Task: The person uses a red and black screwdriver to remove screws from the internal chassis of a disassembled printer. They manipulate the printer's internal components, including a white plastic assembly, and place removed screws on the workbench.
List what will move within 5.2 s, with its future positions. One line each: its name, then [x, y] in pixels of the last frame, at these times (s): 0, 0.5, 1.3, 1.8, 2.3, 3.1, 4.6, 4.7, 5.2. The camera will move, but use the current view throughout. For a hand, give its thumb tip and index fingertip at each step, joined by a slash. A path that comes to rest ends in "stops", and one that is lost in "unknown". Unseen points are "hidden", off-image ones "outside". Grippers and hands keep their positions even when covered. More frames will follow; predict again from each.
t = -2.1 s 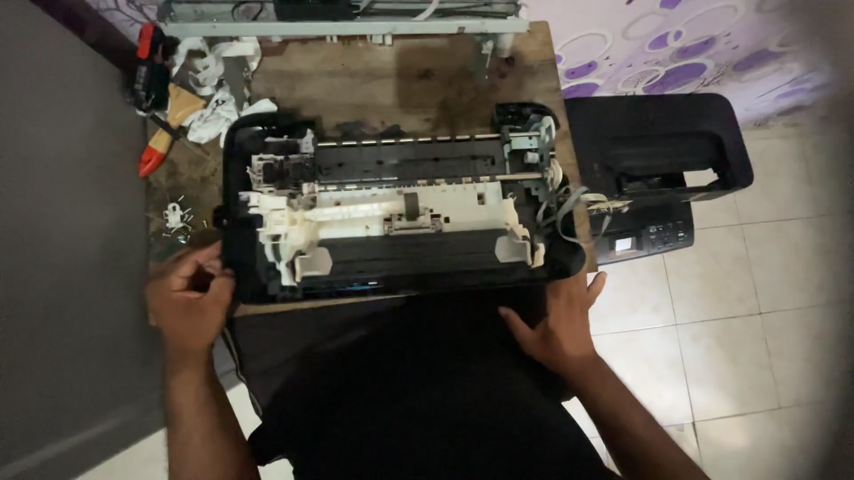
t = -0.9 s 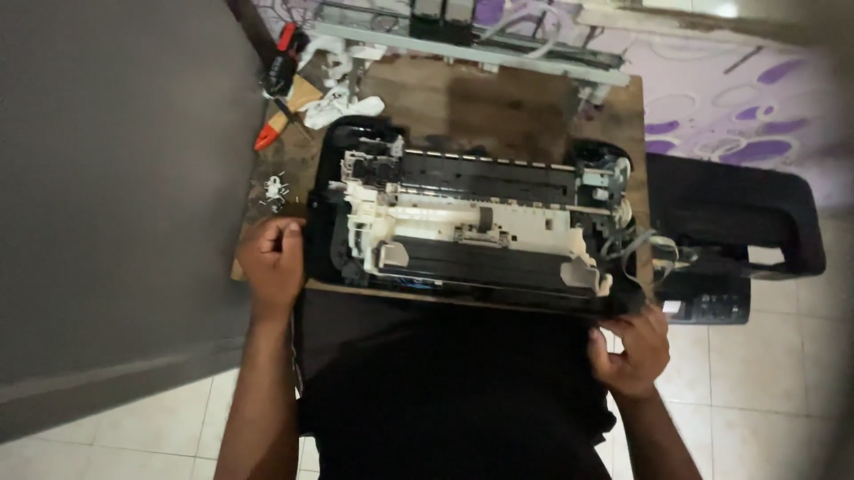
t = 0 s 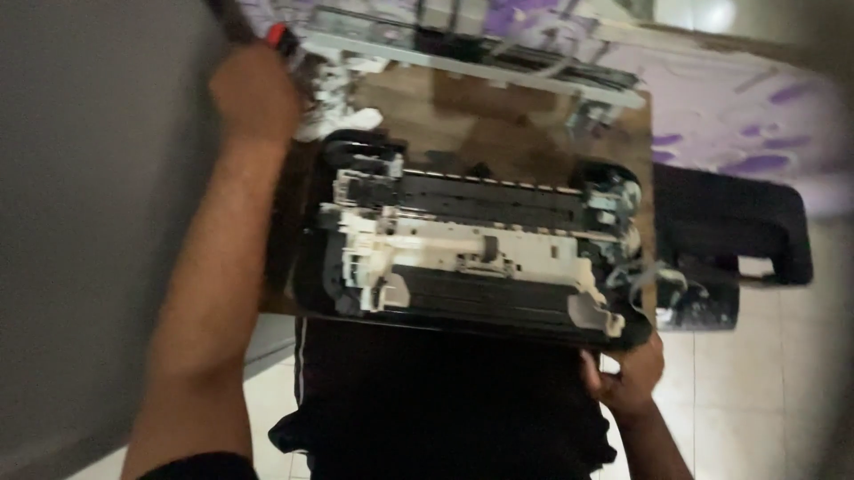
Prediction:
red and black screwdriver: [282, 47] [290, 40] [206, 158] [150, 238] [261, 296] [425, 328] [761, 291] [756, 288] [731, 275]
left hand: [282, 80]/[269, 75] [310, 89]/[269, 56] unknown
right hand: [585, 350]/[595, 346] [594, 342]/[602, 338] [598, 361]/[610, 349] [774, 320]/[774, 318] [794, 298]/[841, 269] [749, 396]/[788, 345] [710, 311]/[768, 251] [709, 306]/[763, 249] [684, 300]/[717, 246]

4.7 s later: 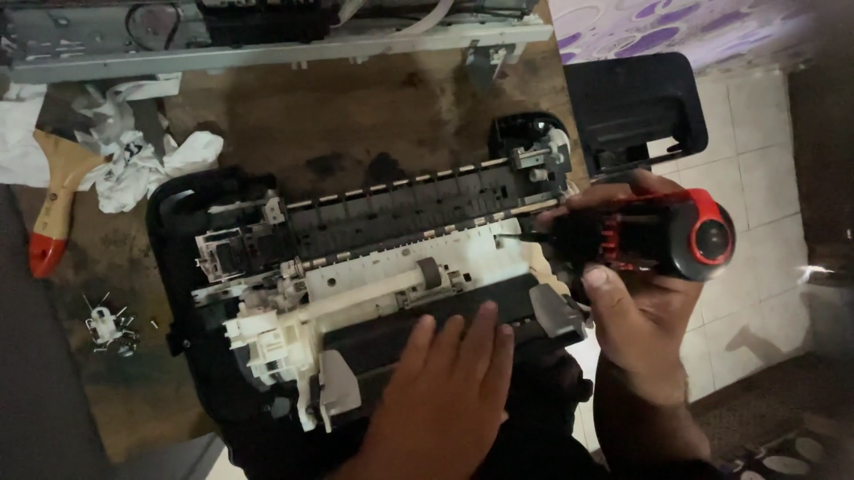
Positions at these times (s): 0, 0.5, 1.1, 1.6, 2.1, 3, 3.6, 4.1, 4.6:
red and black screwdriver: [634, 237] [606, 226] [607, 219] [607, 224] [608, 225] [614, 218] [610, 231] [586, 265] [598, 251]
left hand: [501, 412]/[508, 331] [500, 359]/[507, 326] [508, 357]/[511, 323] [504, 357]/[512, 324] [501, 360]/[510, 323] [495, 354]/[506, 324] [501, 359]/[507, 329] [507, 361]/[508, 330] [506, 353]/[507, 328]
right hand: [592, 267]/[634, 178] [567, 261]/[588, 180] [565, 252]/[584, 178] [562, 252]/[585, 181] [561, 253]/[587, 185] [557, 256]/[559, 216] [552, 267]/[552, 228] [540, 299]/[518, 230] [577, 289]/[590, 218]

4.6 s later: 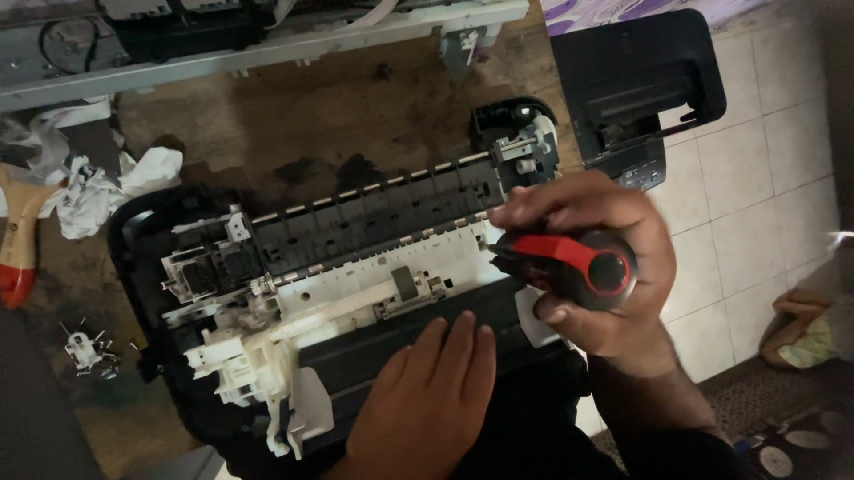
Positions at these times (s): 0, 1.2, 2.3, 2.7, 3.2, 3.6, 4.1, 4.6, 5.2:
red and black screwdriver: [567, 264] [591, 228] [623, 261] [608, 249] [615, 234] [615, 225] [615, 237] [611, 231] [603, 253]
left hand: [487, 361]/[488, 334] [441, 255]/[452, 192] [519, 258]/[509, 241] [490, 245]/[500, 239] [499, 240]/[504, 240] [513, 246]/[548, 208] [493, 247]/[497, 249] [496, 256]/[509, 243] [502, 250]/[506, 258]
right hand: [543, 308]/[559, 225] [673, 199]/[606, 190] [589, 279]/[638, 140] [607, 252]/[655, 122] [593, 254]/[653, 101] [569, 234]/[627, 130] [576, 251]/[632, 140] [520, 246]/[607, 145] [518, 284]/[629, 141]

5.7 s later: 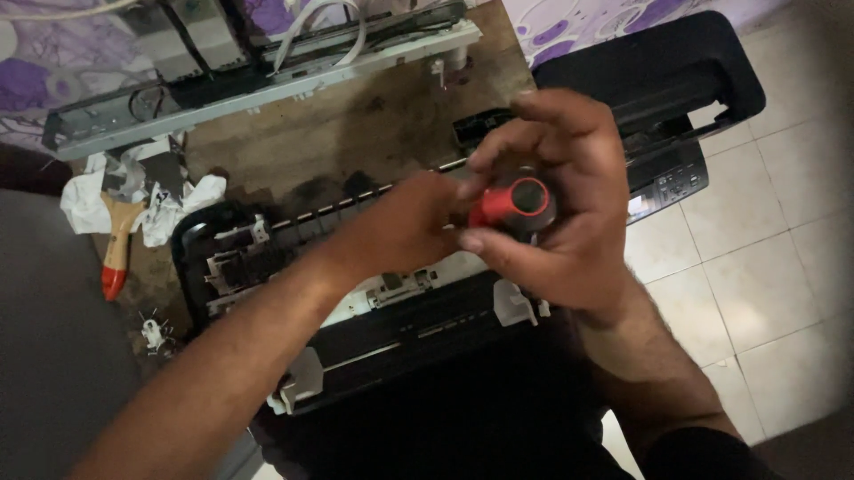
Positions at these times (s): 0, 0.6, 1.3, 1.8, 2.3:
red and black screwdriver: [510, 208] [492, 193] [481, 205] [473, 207] [468, 186]
left hand: [477, 234]/[480, 236] [494, 242]/[450, 232] [464, 239]/[458, 244] [465, 244]/[471, 241] [479, 244]/[470, 217]
right hand: [461, 234]/[524, 107] [444, 242]/[477, 139] [463, 227]/[468, 167] [442, 230]/[467, 125] [427, 220]/[461, 122]

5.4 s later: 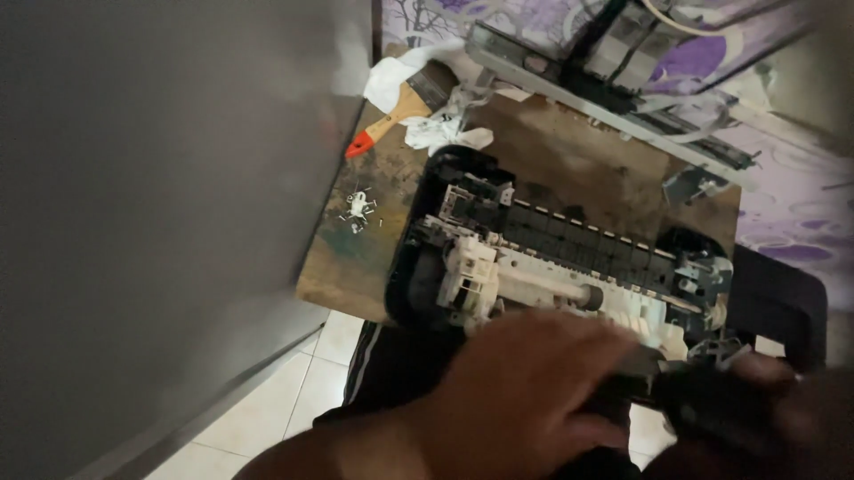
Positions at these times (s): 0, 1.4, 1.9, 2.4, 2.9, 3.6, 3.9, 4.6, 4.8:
red and black screwdriver: [721, 407] [671, 212] [674, 218] [676, 223] [611, 214] [607, 219] [615, 215] [621, 213] [613, 225]
left hand: [618, 437]/[625, 347] [579, 234]/[574, 236] [595, 230]/[604, 224] [581, 230]/[577, 231] [528, 229]/[555, 209] [531, 237]/[546, 219] [537, 232]/[554, 215] [545, 230]/[559, 221] [545, 232]/[552, 222]
right hand: [835, 394]/[801, 391] [619, 247]/[655, 164] unknown

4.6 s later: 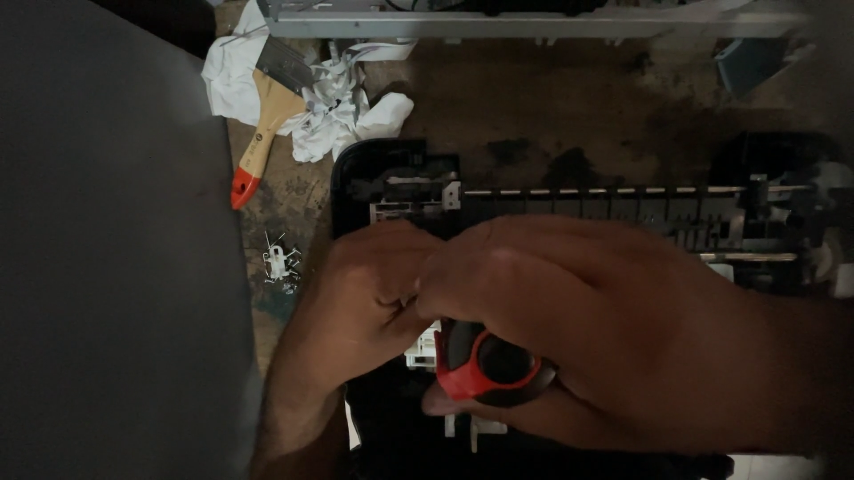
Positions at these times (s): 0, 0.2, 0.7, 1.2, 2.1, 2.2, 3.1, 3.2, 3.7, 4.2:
red and black screwdriver: [490, 361] [492, 364] [498, 376] [504, 375] [525, 357] [516, 342] hidden hidden hidden hidden
left hand: [455, 290]/[471, 271] [454, 297]/[467, 268] [454, 293]/[470, 284] [457, 289]/[462, 295] [468, 282]/[475, 274] [463, 284]/[478, 267] [471, 301]/[472, 292] [472, 313]/[478, 280] [455, 310]/[479, 317] [451, 286]/[461, 320]
right hand: [473, 430]/[412, 287] [473, 432]/[411, 293] [474, 439]/[414, 313] [480, 433]/[428, 313] [509, 417]/[445, 306] [496, 417]/[468, 285] [549, 416]/[453, 343] [551, 457]/[439, 358] outside/[425, 473] [538, 467]/[393, 377]

